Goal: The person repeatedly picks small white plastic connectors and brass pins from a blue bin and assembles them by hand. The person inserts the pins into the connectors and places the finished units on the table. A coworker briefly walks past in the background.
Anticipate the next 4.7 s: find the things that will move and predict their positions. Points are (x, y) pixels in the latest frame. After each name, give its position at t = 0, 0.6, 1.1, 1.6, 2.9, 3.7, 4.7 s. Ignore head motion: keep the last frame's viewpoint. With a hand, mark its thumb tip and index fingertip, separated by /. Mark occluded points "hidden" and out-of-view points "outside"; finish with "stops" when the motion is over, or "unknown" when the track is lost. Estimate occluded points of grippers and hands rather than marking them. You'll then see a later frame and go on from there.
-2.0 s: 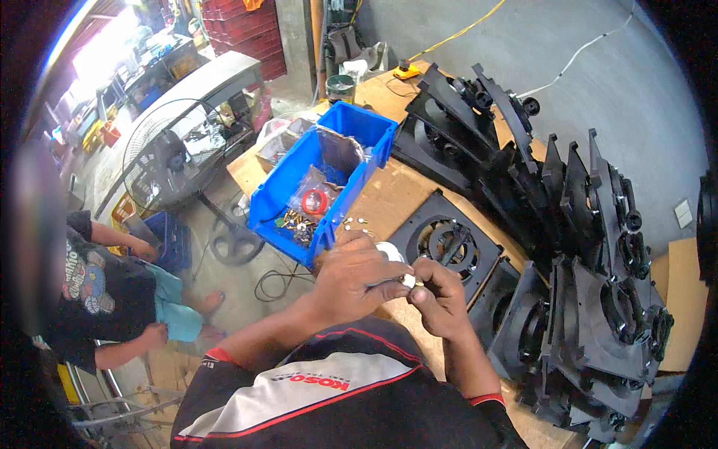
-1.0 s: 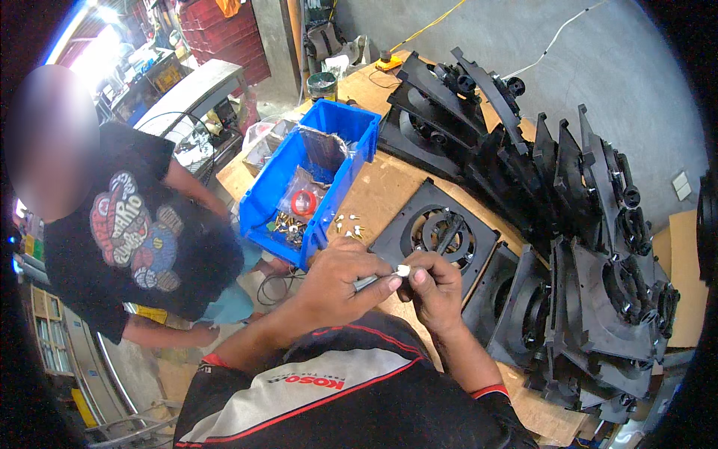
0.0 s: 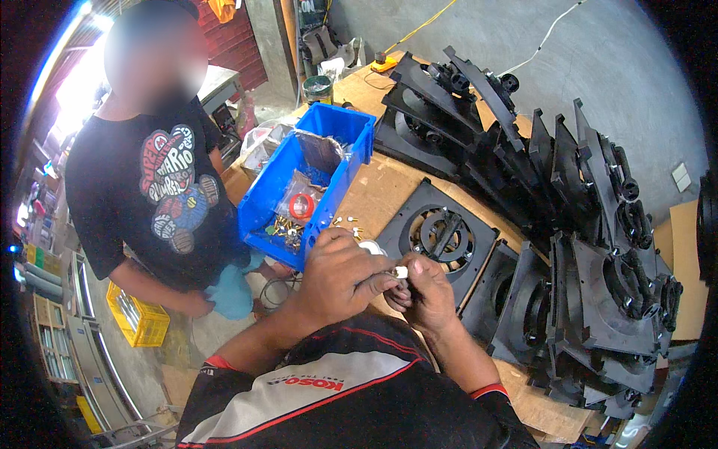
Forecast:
white thread seal tape roll: (369, 250) (374, 259) (367, 250) (343, 248) (199, 261) (289, 278) (264, 309)
small brass fitting: (401, 272) (397, 281) (395, 271) (375, 257) hidden (374, 265) hidden
left hand: (393, 282)/(384, 265) (393, 292)/(391, 273) (384, 282)/(386, 268) (368, 276)/(361, 262) (203, 254)/(200, 250) (285, 276)/(287, 277) (267, 308)/(267, 310)
right hand: (416, 258)/(398, 281) (405, 273)/(390, 285) (387, 273)/(391, 268) (374, 254)/(370, 269) (386, 282)/(391, 285) (369, 268)/(373, 260) (292, 209)/(290, 202)

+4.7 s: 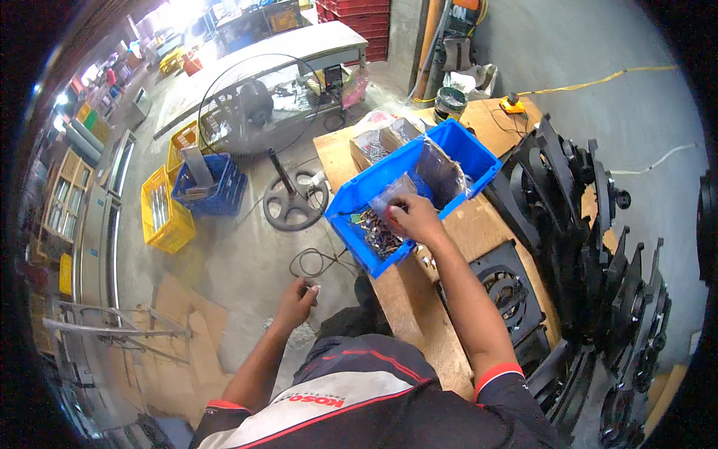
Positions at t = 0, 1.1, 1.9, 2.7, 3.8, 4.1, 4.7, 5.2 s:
white thread seal tape roll: (312, 287) (308, 291) (296, 281) (312, 202) (484, 298) (508, 342) (530, 360) (529, 386)
small brass fitting: hidden hidden hidden hidden (488, 316) (507, 358) (524, 378) (513, 407)
clear plastic bag with red spool: (394, 209) (393, 205) (400, 192) stops
left hand: (316, 289)/(313, 289) (309, 291)/(307, 293) (297, 277)/(298, 279) (311, 198)/(313, 200) (472, 301)/(476, 296) (495, 345)/(502, 341) (524, 360)/(531, 352) (505, 402)/(518, 398)
right hand: (391, 211)/(391, 203) (405, 187)/(405, 182) (393, 231)/(395, 228) (386, 232)/(390, 230) (477, 319)/(487, 313) (499, 378)/(510, 370) (517, 404)/(526, 395) (511, 412)/(519, 402)

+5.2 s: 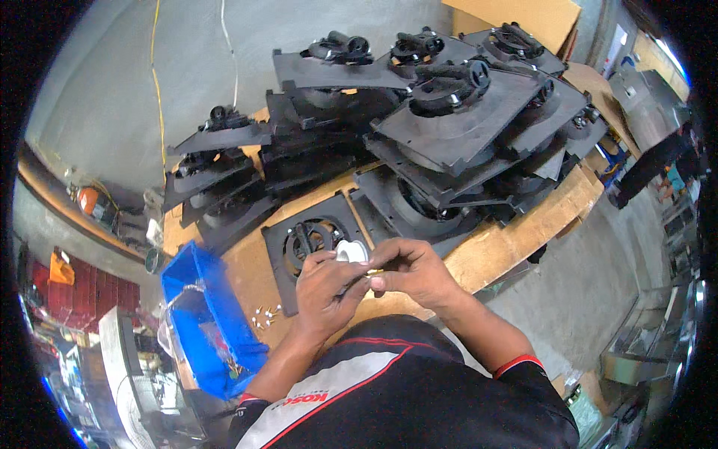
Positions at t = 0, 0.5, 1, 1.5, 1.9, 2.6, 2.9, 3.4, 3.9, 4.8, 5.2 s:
right hand: (373, 280)/(368, 265) (372, 272)/(369, 267) (368, 274)/(367, 270) (370, 273)/(370, 273) (370, 272)/(365, 264) (372, 272)/(361, 260) (373, 268)/(362, 260) (373, 259)/(357, 260) (373, 262)/(357, 244) (372, 266)/(362, 272) (374, 262)/(374, 285)

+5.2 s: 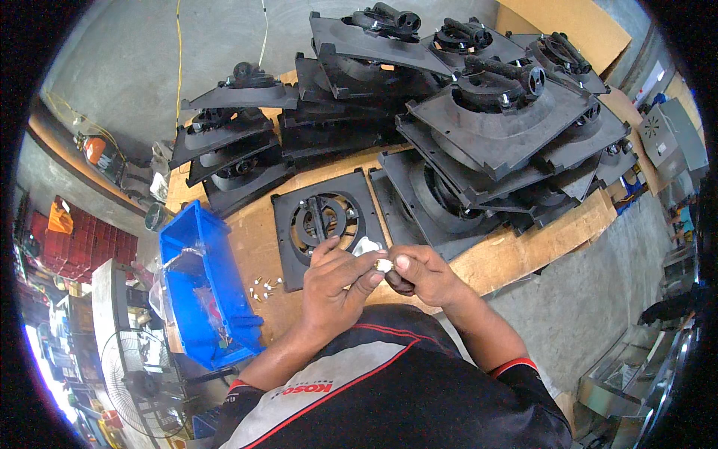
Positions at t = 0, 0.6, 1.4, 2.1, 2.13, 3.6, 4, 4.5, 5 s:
white thread seal tape roll: (367, 248) (359, 251) hidden hidden hidden (342, 247) (301, 254) (238, 277) hidden
small brass fitting: (385, 265) (383, 253) (382, 256) (387, 257) (386, 257) (365, 264) (317, 271) (255, 287) (244, 280)
left hand: (384, 275)/(376, 256) (376, 268)/(368, 260) (378, 268)/(370, 261) (382, 266)/(374, 252) (382, 266)/(374, 252) (365, 270)/(354, 256) (315, 279)/(309, 262) (253, 298)/(250, 285) (241, 295)/(238, 285)
right hand: (395, 258)/(391, 281) (382, 264)/(386, 250) (388, 260)/(383, 262) (396, 257)/(393, 279) (396, 257)/(394, 280) (367, 271)/(367, 264) (317, 279)/(317, 272) (253, 284)/(262, 292) (242, 275)/(253, 286)

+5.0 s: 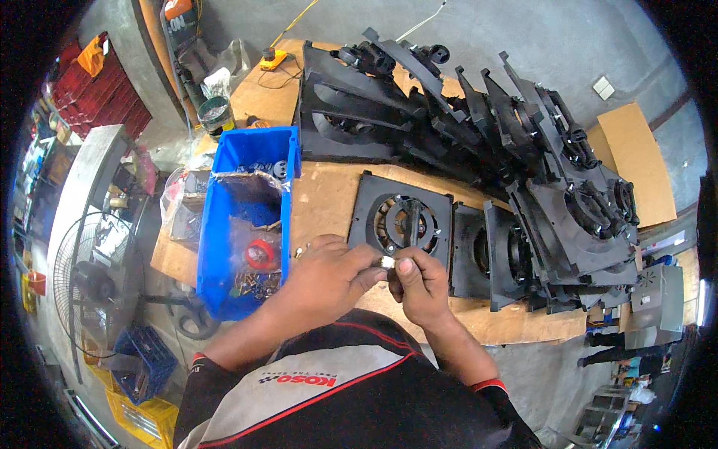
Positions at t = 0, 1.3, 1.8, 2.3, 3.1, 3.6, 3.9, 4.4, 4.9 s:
white thread seal tape roll: hidden hidden hidden hidden hidden hidden (347, 277) (347, 289) (198, 275)
small brass fitting: (388, 263) (393, 272) (389, 263) (387, 265) (383, 269) (367, 277) (369, 282) (376, 299) hidden
left hand: (379, 277)/(371, 263) (388, 281)/(378, 271) (388, 275)/(378, 263) (381, 275)/(372, 264) (371, 275)/(363, 270) (353, 284)/(352, 277) (356, 295)/(358, 283) (360, 312)/(358, 302) (205, 287)/(197, 282)
right hand: (398, 258)/(388, 271) (402, 264)/(397, 274) (391, 271)/(396, 258) (391, 268)/(392, 262) (380, 274)/(384, 268) (360, 280)/(368, 280) (365, 285)/(365, 285) (360, 305)/(369, 302) (384, 317)/(394, 323)

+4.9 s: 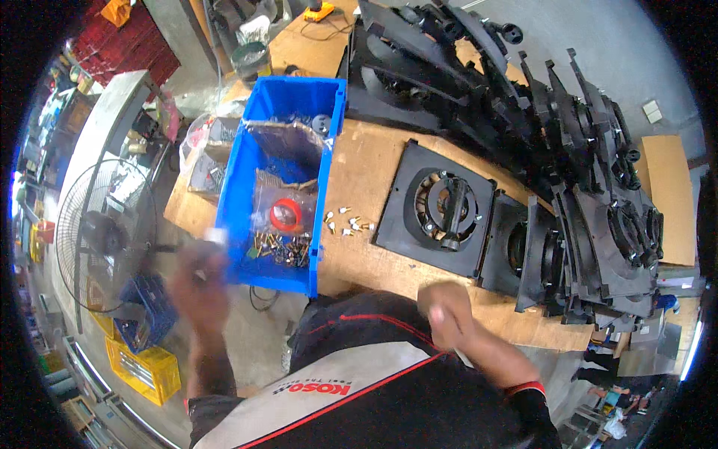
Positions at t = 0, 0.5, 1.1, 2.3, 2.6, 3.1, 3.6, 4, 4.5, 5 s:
white thread seal tape roll: (215, 238) (267, 286) (261, 316) (388, 230) (411, 235) (415, 236) (410, 230) (415, 233) (413, 229) (415, 238)
small brass fitting: hidden hidden hidden (403, 245) (419, 253) (416, 258) (415, 260) (411, 263) (411, 258) (417, 263)
left hand: (222, 253)/(213, 246) (265, 284)/(262, 282) (260, 316)/(261, 314) (388, 253)/(386, 247) (406, 262)/(409, 256) (411, 265)/(415, 244) (407, 266)/(406, 242) (406, 271)/(404, 248) (407, 265)/(408, 242) (415, 268)/(413, 244)
right hand: (425, 310)/(431, 316) (350, 219)/(354, 204) (296, 247)/(297, 241) (399, 253)/(405, 235) (416, 262)/(419, 245) (419, 270)/(418, 256) (418, 271)/(423, 247) (417, 278)/(412, 258) (415, 274)/(413, 253) (417, 278)/(419, 252)

